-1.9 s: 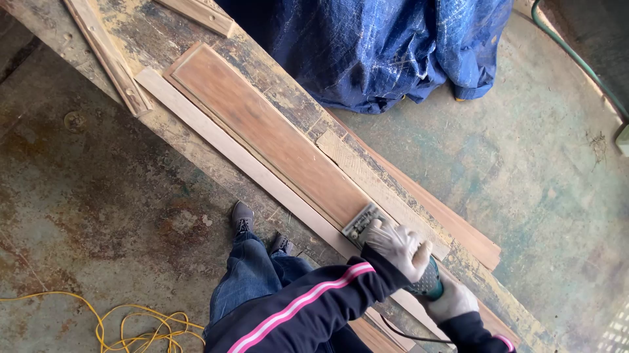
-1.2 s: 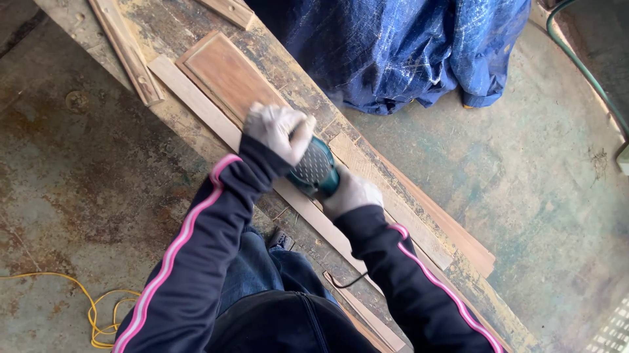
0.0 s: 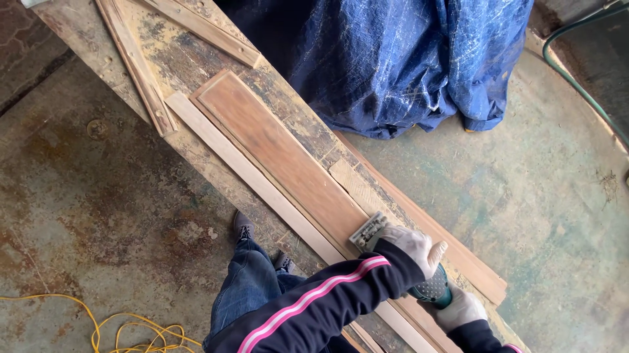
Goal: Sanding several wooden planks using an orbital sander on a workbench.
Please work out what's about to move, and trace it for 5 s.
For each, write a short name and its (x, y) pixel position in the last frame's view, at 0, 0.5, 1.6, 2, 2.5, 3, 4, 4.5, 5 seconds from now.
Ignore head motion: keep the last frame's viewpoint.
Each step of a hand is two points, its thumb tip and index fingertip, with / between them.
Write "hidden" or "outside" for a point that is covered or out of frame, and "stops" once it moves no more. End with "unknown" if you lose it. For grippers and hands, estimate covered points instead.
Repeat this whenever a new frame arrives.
teal orbital sander: (415, 271) (322, 176) (334, 182) (422, 290) (395, 251) (288, 134) (318, 183) (236, 99) (326, 194)
left hand: (445, 244)/(420, 249) (334, 130)/(317, 148) (351, 138)/(333, 150) (456, 267)/(432, 267) (424, 222)/(406, 222) (299, 82)/(287, 97) (332, 139)/(319, 149) (249, 41)/(234, 69) (338, 150)/(324, 162)
right hand: (420, 304)/(438, 294) (330, 208)/(350, 190) (335, 214)/(351, 198) (419, 324)/(439, 320) (390, 285)/(413, 282) (287, 165)/(311, 157) (319, 216)/(339, 204) (243, 135)/(267, 118) (332, 229)/(352, 216)

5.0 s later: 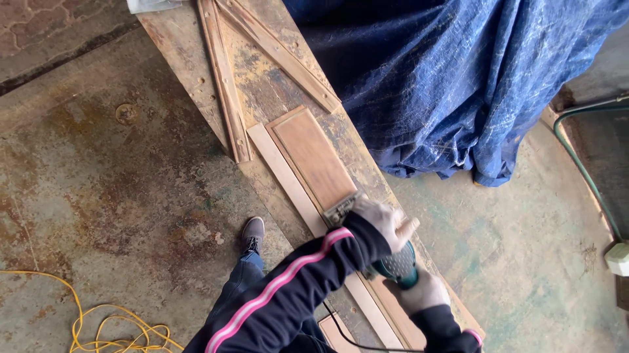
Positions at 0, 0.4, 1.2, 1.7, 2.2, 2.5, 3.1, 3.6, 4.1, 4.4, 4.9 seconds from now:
teal orbital sander: (387, 251) (346, 196) (347, 187) (411, 291) (358, 187) (317, 121) (390, 195) (382, 244) (317, 127) (304, 112) (317, 113)
left hand: (417, 221)/(394, 223) (373, 158)/(350, 169) (375, 143)/(349, 155) (445, 270)/(419, 265) (387, 145)/(364, 152) (347, 65)/(318, 88) (423, 152)/(400, 157) (411, 208)/(389, 214) (340, 68)/(321, 83) (324, 53)/(309, 71) (334, 57)/(319, 72)
right hand: (385, 283)/(402, 271) (345, 228)/(364, 215) (347, 218)/(367, 204) (407, 320)/(425, 305) (353, 216)/(374, 201) (318, 156)/(343, 138) (387, 228)/(406, 218) (377, 276)/(394, 266) (315, 159)/(337, 153) (307, 151)/(325, 139) (316, 152)/(331, 139)

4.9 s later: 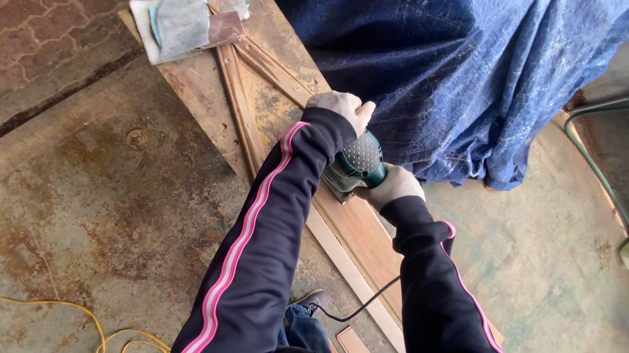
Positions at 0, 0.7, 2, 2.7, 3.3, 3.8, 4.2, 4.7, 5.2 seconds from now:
teal orbital sander: (354, 154) (431, 284) (428, 291) outside (434, 329) outside outside (418, 291) (431, 298)
left hand: (372, 102)/(354, 114) (463, 250)/(439, 246) (456, 254)/(432, 254) outside (460, 297)/(437, 291) outside outside/(487, 348) (444, 258)/(420, 258) (457, 264)/(432, 266)
right hand: (355, 192)/(368, 177) (425, 314)/(440, 302) (431, 323)/(439, 309) outside outside/(447, 341) outside outside (421, 319)/(433, 306) (432, 326)/(443, 310)

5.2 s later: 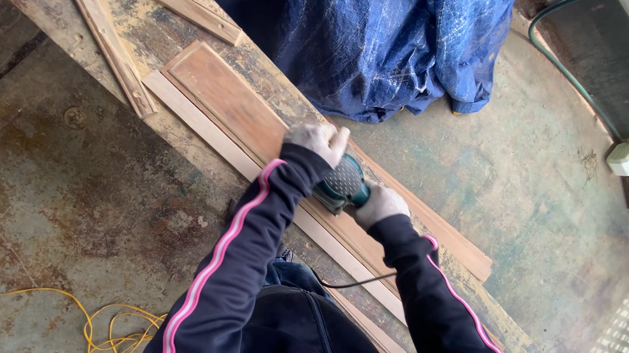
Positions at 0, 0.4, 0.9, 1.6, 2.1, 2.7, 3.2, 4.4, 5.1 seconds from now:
teal orbital sander: (336, 176) (416, 247) (385, 200) (259, 92) (187, 22) (249, 74) (362, 194) (376, 223) (251, 107)
left hand: (347, 128)/(332, 143) (439, 214)/(416, 220) (400, 156)/(383, 167) (258, 30)/(251, 55) outside (250, 3)/(245, 28) (384, 148)/(368, 154) (398, 188)/(380, 193) (250, 44)/(245, 67)
right hand: (344, 205)/(357, 191) (419, 281)/(434, 271) (391, 231)/(405, 223) (267, 123)/(287, 112) (203, 64)/(218, 48) (256, 111)/(275, 97) (362, 226)/(381, 214) (375, 256)/(394, 245) (255, 135)/(278, 119)

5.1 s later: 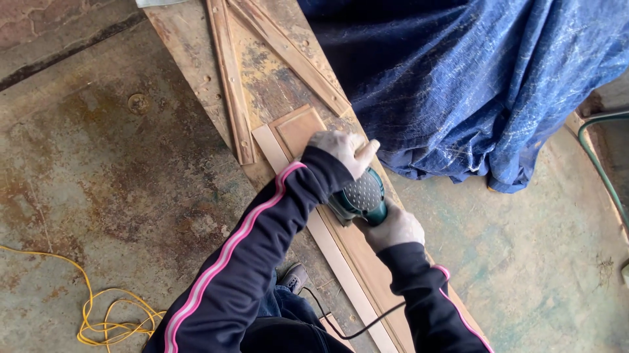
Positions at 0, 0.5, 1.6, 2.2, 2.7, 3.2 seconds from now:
teal orbital sander: (356, 191) (309, 131) (444, 342) (399, 261) (329, 162) (343, 180)
left hand: (377, 142)/(359, 153) (328, 71)/(317, 85) (481, 328)/(457, 316) (427, 229)/(406, 227) (349, 107)/(328, 125) (364, 130)/(345, 144)
right hand: (353, 219)/(374, 205) (316, 169)/(338, 156) outside (393, 289)/(410, 276) (328, 193)/(352, 179) (343, 214)/(363, 204)

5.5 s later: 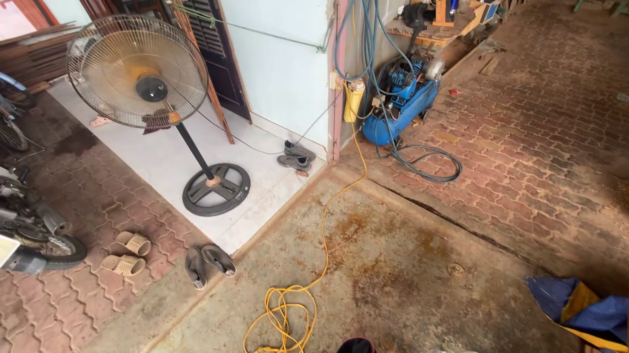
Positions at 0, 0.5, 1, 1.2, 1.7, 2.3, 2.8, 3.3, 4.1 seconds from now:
teal orbital sander: hidden hidden hidden outside (602, 304) outside (622, 280) outside outside

